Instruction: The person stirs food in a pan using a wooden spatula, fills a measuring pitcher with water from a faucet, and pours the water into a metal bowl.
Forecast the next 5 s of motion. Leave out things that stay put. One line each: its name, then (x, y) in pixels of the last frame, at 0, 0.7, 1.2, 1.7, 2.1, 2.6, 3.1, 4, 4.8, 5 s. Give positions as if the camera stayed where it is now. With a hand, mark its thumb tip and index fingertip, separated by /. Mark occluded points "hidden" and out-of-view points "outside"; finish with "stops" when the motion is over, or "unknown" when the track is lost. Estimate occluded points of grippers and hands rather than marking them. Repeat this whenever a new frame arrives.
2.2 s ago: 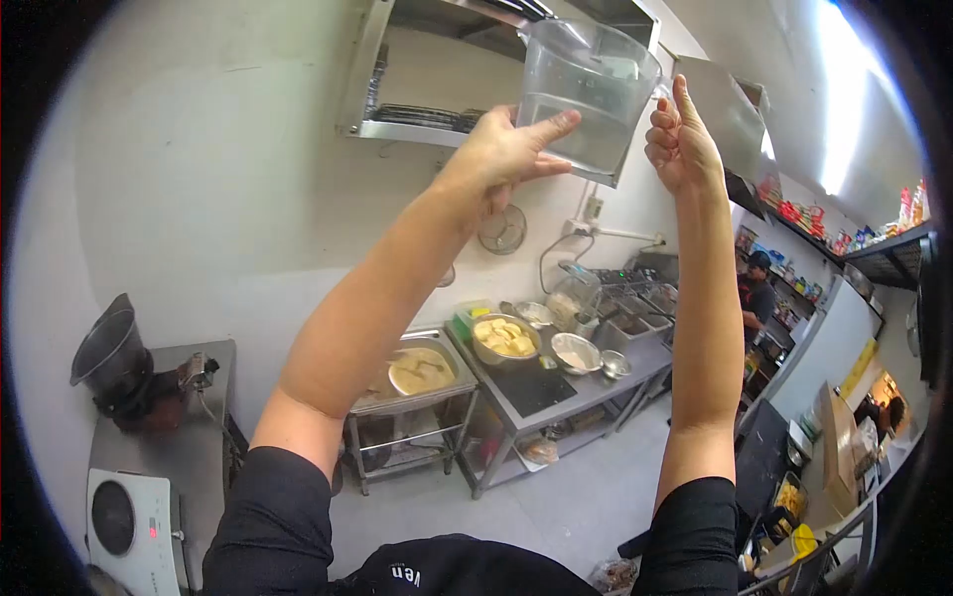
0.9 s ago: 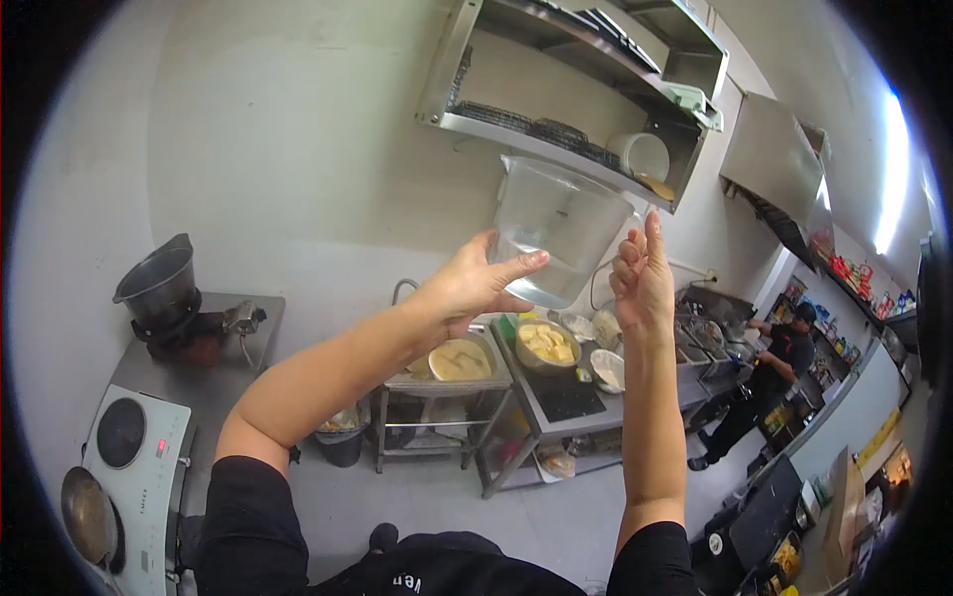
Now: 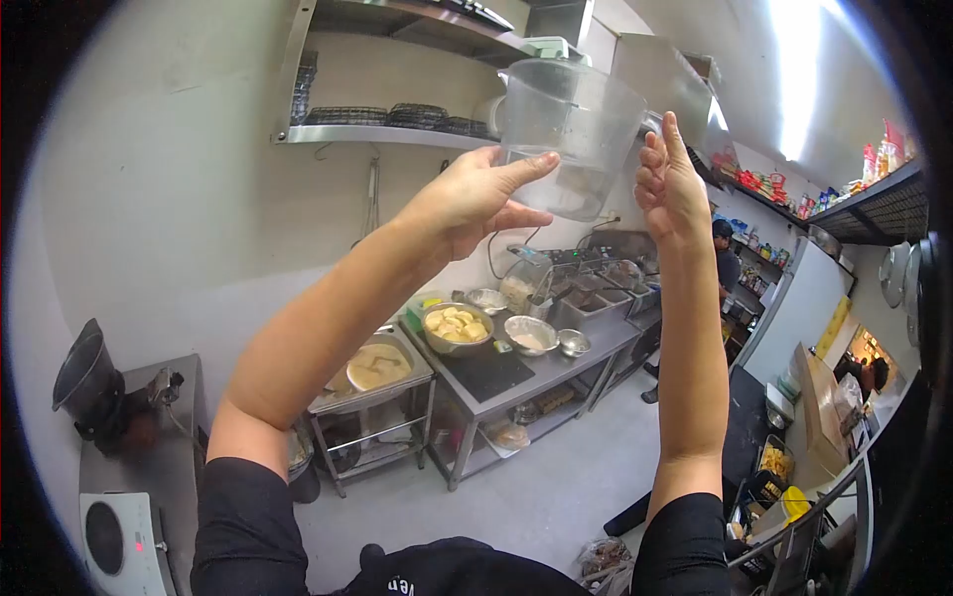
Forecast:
clear plastic measuring pitcher: (567, 139) (616, 173) (499, 296) (471, 337) (477, 362) (484, 364) (479, 364) stops
left hand: (550, 156)/(527, 170) (613, 192)/(584, 201) (485, 315)/(479, 300) (456, 354)/(449, 335) (467, 378)/(457, 359) unknown
right hand: (669, 118)/(650, 140) (717, 158)/(693, 173) (568, 278)/(551, 295) (508, 339)/(502, 345) (509, 362)/(505, 366) (515, 361)/(504, 367) (527, 386)/(515, 392) (475, 392)/(475, 394) stops

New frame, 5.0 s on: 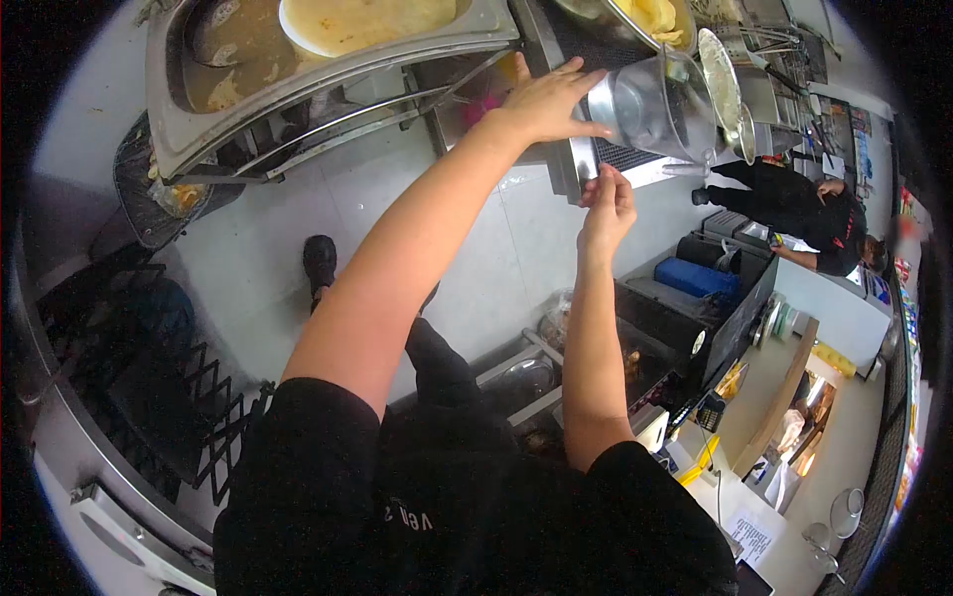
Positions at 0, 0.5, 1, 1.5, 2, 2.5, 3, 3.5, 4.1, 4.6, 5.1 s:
clear plastic measuring pitcher: (655, 107) (649, 124) (658, 132) (664, 110) (665, 111) (655, 106) (657, 107) (660, 106) (658, 107) (650, 103) outside
right hand: (609, 171)/(600, 167) (618, 165)/(596, 166) (620, 166)/(595, 168) (662, 191)/(633, 185) (738, 170)/(705, 160) (712, 143)/(690, 149) (712, 144)/(696, 149) (714, 146)/(690, 149) (715, 147)/(691, 145) (711, 139)/(701, 133) outside

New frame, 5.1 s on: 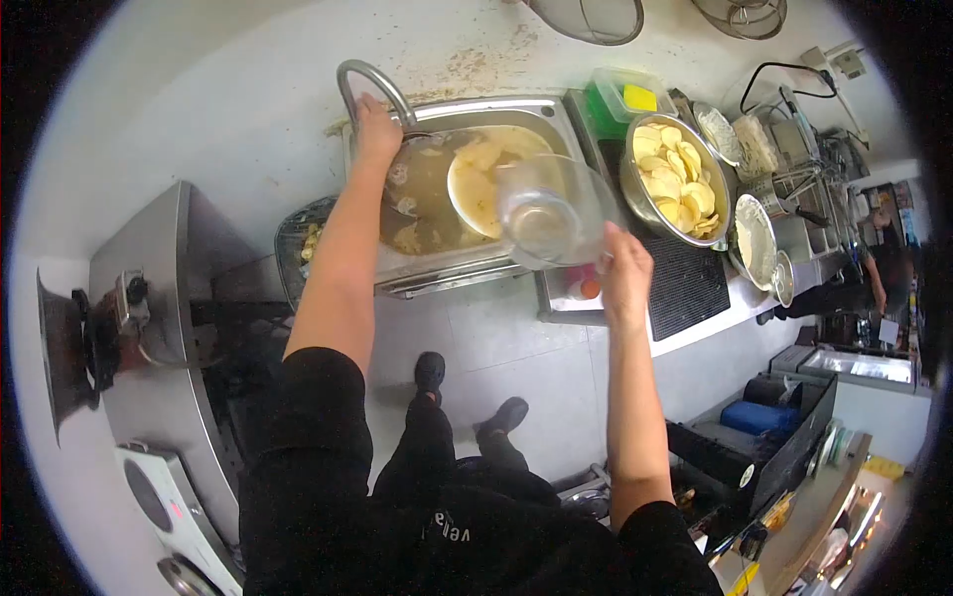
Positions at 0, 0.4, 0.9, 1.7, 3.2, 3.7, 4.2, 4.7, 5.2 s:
clear plastic measuring pitcher: (552, 212) (444, 156) (469, 163) (695, 300) (683, 306) stops
metal faucet handle: (350, 128) (355, 129) (355, 104) (340, 131) stops
left hand: (394, 120)/(365, 95) (393, 123)/(391, 116) (384, 107)/(384, 100) (648, 313)/(656, 279) (653, 332)/(639, 300) stops
right hand: (611, 227)/(607, 243) (490, 159)/(492, 181) (524, 175)/(525, 199) (725, 324)/(718, 322) (721, 345)/(696, 330) (717, 348)/(686, 335) stops

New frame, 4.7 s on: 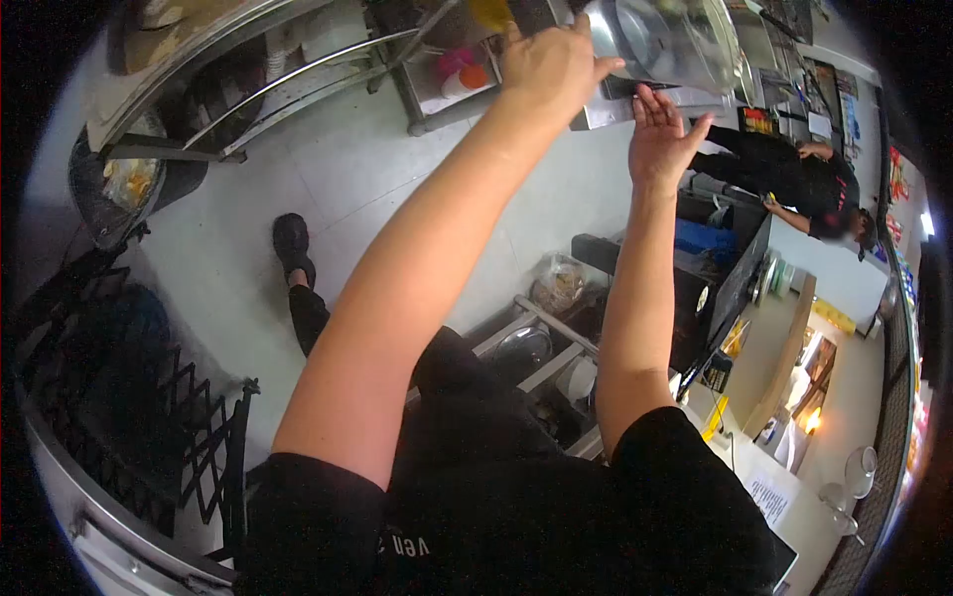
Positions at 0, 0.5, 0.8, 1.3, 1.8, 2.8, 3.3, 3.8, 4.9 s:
left hand: (618, 67)/(578, 24) (621, 68)/(583, 23) (627, 71)/(586, 23) (626, 72)/(586, 24) (637, 63)/(594, 10) unknown
right hand: (714, 125)/(657, 94) (713, 124)/(658, 95) (711, 123)/(660, 96) (725, 123)/(676, 92) (741, 98)/(725, 96) unknown

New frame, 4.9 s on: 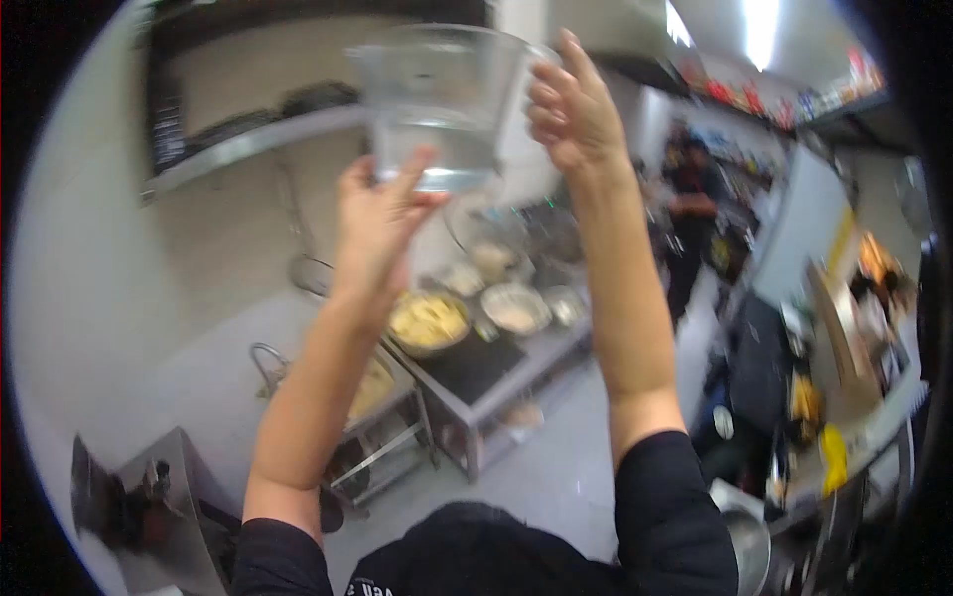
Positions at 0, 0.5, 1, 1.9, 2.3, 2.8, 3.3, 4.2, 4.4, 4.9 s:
clear plastic measuring pitcher: (438, 107) (641, 471) outside (760, 585) outside outside (713, 586) (713, 584) (713, 583) (720, 576)
large steel mixing bowl: (744, 551) (744, 551) (744, 551) (746, 542) (745, 535) (761, 507) (792, 476) (804, 488) stops
left hand: (428, 156)/(380, 166) (497, 456)/(501, 440) (604, 511)/(611, 496) (707, 545)/(694, 552) (690, 547)/(696, 549) (696, 519)/(698, 523) (714, 484)/(716, 484) (724, 486)/(726, 483) (726, 486)/(729, 481) (731, 480)/(736, 472)
right hand: (571, 41)/(540, 75) (691, 497)/(670, 513) outside (760, 570)/(765, 581) outside outside outside (734, 592)/outside (733, 590)/outside (737, 587)/(722, 594)

